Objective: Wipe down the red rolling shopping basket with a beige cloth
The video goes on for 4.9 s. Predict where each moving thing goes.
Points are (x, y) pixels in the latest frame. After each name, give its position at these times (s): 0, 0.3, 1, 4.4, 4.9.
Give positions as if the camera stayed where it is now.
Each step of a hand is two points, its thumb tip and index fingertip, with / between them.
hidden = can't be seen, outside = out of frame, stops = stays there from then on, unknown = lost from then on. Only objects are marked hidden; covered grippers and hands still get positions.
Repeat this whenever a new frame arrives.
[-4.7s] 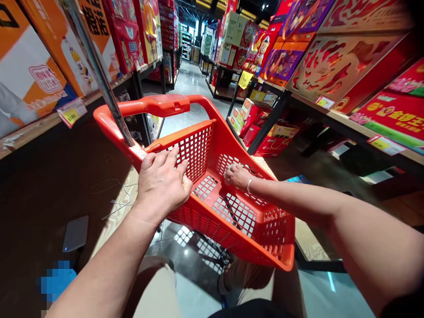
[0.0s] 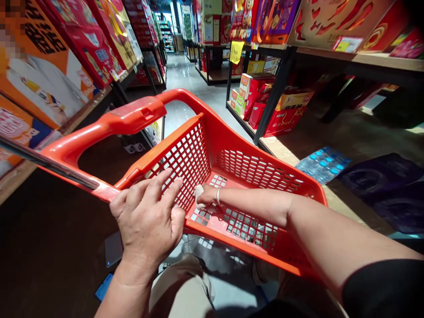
red rolling shopping basket: (215, 194) (211, 195) (214, 202) (223, 191) (222, 201)
beige cloth: hidden (206, 151) (204, 130) hidden (309, 268)
left hand: (175, 203)/(182, 179) (175, 202)/(182, 181) (172, 204)/(179, 174) (176, 219)/(176, 187) (173, 210)/(172, 188)

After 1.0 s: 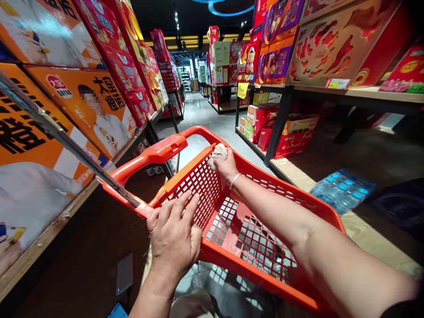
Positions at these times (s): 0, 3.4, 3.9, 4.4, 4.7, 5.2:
red rolling shopping basket: (229, 221) (237, 212) (236, 221) (236, 229) (221, 227) (220, 212)
beige cloth: (218, 155) hidden (334, 303) (221, 267) (234, 234) (246, 196)
left hand: (193, 221)/(200, 194) (197, 235)/(197, 205) (194, 227)/(192, 207) (200, 229)/(190, 219) (200, 240)/(193, 215) (217, 214)/(210, 215)

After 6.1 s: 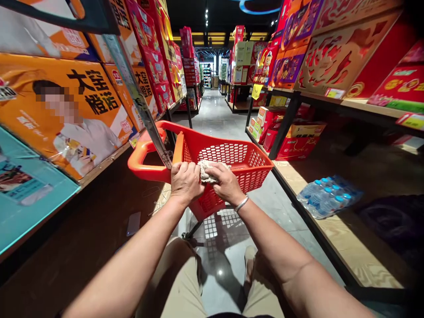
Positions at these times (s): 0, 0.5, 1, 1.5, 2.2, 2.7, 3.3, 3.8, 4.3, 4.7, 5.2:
red rolling shopping basket: (207, 168) (209, 171) (211, 173) (212, 170) (211, 170) (207, 174) (210, 173) (213, 172) (210, 173) (201, 174) (201, 173)
beige cloth: (209, 170) (234, 168) (227, 174) (214, 183) (246, 175) (219, 193) (209, 206) (231, 181) (248, 170) (221, 171) (236, 171)
left hand: (201, 176)/(199, 174) (204, 178)/(199, 172) (196, 178)/(200, 169) (198, 173)/(201, 164) (201, 174)/(202, 167) (197, 177)/(198, 167) (201, 181)/(199, 168) (203, 180)/(202, 168) (204, 183)/(204, 168) (198, 179)/(200, 168) (207, 182)/(205, 169)
right hand: (215, 181)/(204, 174) (241, 178)/(230, 167) (234, 178)/(229, 178) (205, 195)/(197, 189) (244, 178)/(244, 173) (222, 199)/(216, 193) (210, 216)/(204, 210) (232, 184)/(233, 177) (249, 172)/(249, 166) (229, 180)/(223, 171) (239, 176)/(234, 170)

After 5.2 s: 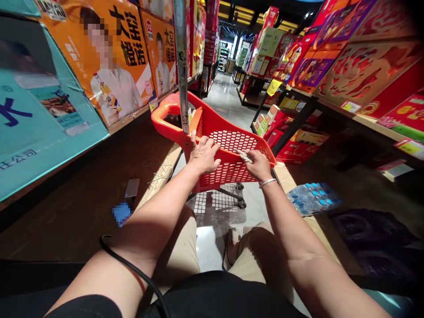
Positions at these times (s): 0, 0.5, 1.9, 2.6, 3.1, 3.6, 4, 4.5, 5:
red rolling shopping basket: (215, 150) (214, 148) (215, 144) (213, 146) (210, 145) (208, 143) (206, 144) stops
beige cloth: (245, 156) (260, 158) (239, 165) (239, 172) (226, 176) (264, 176) (253, 180) (269, 170) (257, 169)
left hand: (220, 159)/(220, 148) (223, 163)/(225, 150) (224, 161)/(230, 154) (221, 160)/(229, 154) (221, 161)/(227, 155) (220, 160)/(225, 155) (217, 160)/(220, 156) (235, 176)/(241, 164) (235, 176)/(239, 164)
right hand: (247, 161)/(244, 155) (262, 164)/(261, 159) (245, 173)/(238, 168) (230, 183)/(226, 182) (218, 183)/(216, 181) (256, 184)/(250, 179) (262, 181)/(256, 173) (279, 172)/(281, 160) (254, 175)/(255, 160)

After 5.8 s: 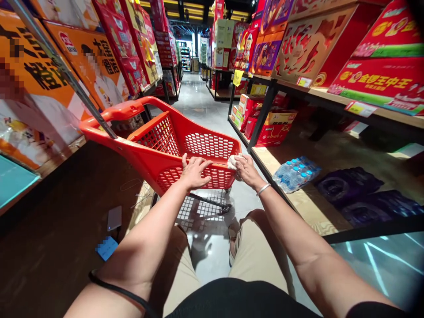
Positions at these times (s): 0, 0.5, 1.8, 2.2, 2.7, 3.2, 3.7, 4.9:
red rolling shopping basket: (178, 155) (180, 152) (183, 151) (185, 151) (187, 145) stops
beige cloth: (233, 163) (238, 161) (219, 161) (232, 167) (231, 162) (239, 152) (235, 165) (233, 167)
left hand: (211, 177)/(213, 164) (210, 177)/(213, 164) (209, 175)/(211, 164) (212, 173)/(217, 164) (202, 175)/(209, 160) (211, 172)/(212, 170) (209, 168)/(215, 167) (213, 167)/(214, 165)
right hand: (234, 164)/(233, 159) (239, 165)/(237, 155) (219, 170)/(213, 167) (236, 171)/(231, 167) (234, 166)/(229, 160) (242, 157)/(236, 152) (234, 173)/(230, 164) (231, 181)/(225, 175)

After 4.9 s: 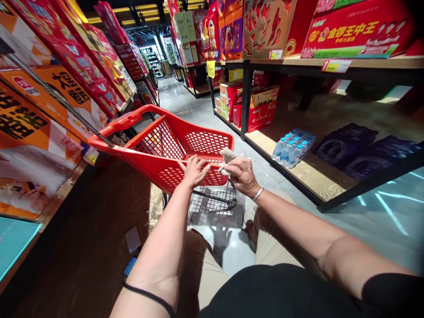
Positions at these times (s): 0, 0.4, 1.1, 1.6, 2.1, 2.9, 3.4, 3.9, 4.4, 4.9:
red rolling shopping basket: (176, 152) (175, 150) (179, 143) (176, 145) (172, 151) (166, 153) (166, 155) (166, 154) (166, 154) (166, 159)
beige cloth: (228, 161) (231, 175) (228, 150) (203, 177) (208, 185) (203, 158) (200, 171) (180, 185) (206, 172) (202, 183)
left hand: (209, 166)/(210, 164) (207, 163)/(210, 164) (215, 170)/(214, 162) (195, 177)/(197, 168) (188, 176)/(192, 176) (184, 191)/(188, 180) (181, 194)/(185, 184) (182, 194)/(183, 185) (181, 195)/(181, 188) (178, 197)/(175, 193)
right hand: (229, 175)/(222, 170) (231, 180)/(231, 176) (228, 155)/(226, 148) (209, 184)/(202, 182) (207, 189)/(202, 191) (208, 167)/(202, 159) (205, 172)/(200, 171) (185, 189)/(181, 186) (207, 181)/(204, 173) (208, 185)/(202, 181)

